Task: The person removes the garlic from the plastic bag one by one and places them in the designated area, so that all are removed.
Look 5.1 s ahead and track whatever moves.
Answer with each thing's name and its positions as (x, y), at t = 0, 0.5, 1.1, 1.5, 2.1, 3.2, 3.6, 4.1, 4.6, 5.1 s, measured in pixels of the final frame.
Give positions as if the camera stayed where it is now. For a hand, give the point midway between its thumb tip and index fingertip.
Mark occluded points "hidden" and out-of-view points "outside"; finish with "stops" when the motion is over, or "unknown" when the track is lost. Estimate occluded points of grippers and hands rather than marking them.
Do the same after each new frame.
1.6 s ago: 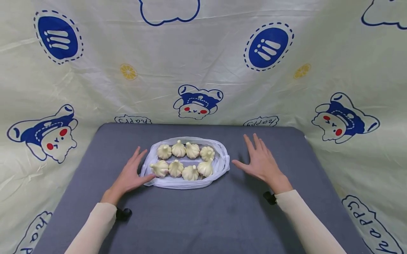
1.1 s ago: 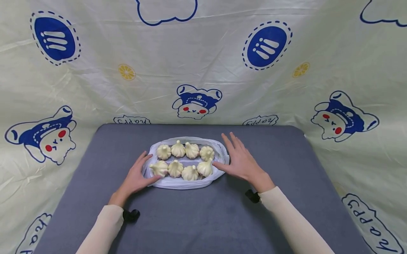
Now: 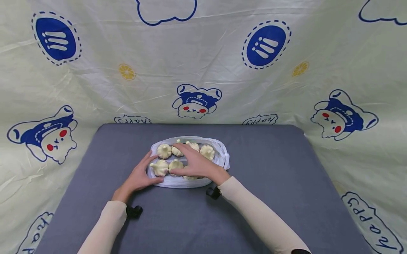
white garlic bulb: (160, 168) (160, 168) (160, 168) (159, 168) (159, 168) (186, 146) (205, 145) (222, 142) (231, 144) (235, 146)
right hand: (179, 156) (169, 160) (167, 163) (168, 165) (169, 165) (198, 145) (216, 144) (234, 143) (242, 144) (246, 145)

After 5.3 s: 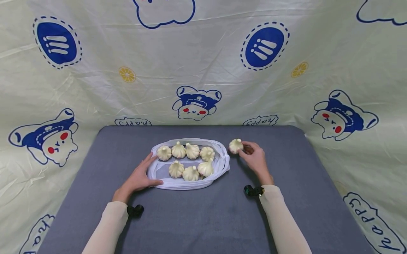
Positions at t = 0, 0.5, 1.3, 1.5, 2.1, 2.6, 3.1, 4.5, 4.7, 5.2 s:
right hand: (246, 146) (245, 148) (245, 148) (245, 148) (247, 145) (232, 146) (216, 150) (183, 164) stops

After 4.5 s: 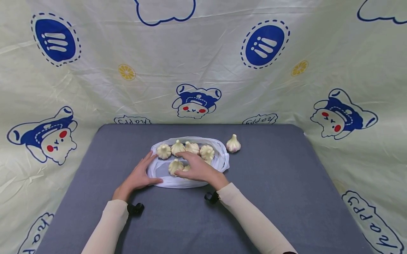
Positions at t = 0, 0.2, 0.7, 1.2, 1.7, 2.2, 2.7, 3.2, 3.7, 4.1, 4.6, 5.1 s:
white garlic bulb: (176, 167) (176, 167) (176, 167) (175, 169) (175, 168) (175, 164) (179, 159) (187, 153) (197, 147) (211, 144) (231, 140) (242, 140)
right hand: (183, 163) (182, 162) (182, 164) (183, 166) (183, 166) (184, 162) (189, 156) (195, 151) (206, 146) (220, 142) (241, 138) (252, 138)

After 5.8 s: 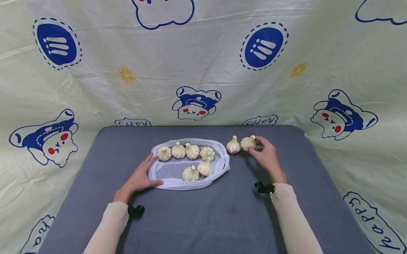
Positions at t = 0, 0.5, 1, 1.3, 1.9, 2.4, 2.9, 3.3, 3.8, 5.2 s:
right hand: (257, 142) (258, 143) (258, 145) (257, 146) (258, 147) (261, 144) (257, 142) (246, 146) (231, 153) (194, 170)

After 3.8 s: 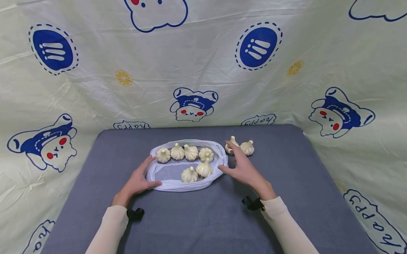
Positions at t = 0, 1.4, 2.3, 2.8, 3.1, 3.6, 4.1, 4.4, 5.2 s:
white garlic bulb: (189, 175) (187, 176) (178, 175) (174, 177) (174, 177) (174, 174) (177, 168) (183, 164) (207, 156)
right hand: (229, 153) (192, 171) (182, 173) (182, 171) (183, 173) (183, 171) (187, 165) (194, 163) (218, 156)

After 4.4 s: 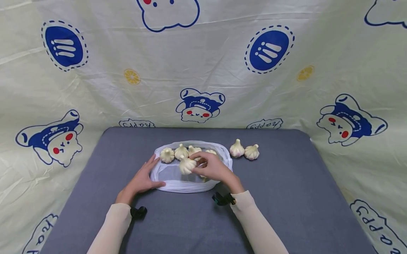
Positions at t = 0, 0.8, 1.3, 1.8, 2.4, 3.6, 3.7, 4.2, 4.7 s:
white garlic bulb: (187, 165) (212, 159) (227, 156) (243, 152) (263, 151) (268, 154) stops
right hand: (198, 164) (223, 159) (238, 156) (253, 153) (273, 152) (279, 154) stops

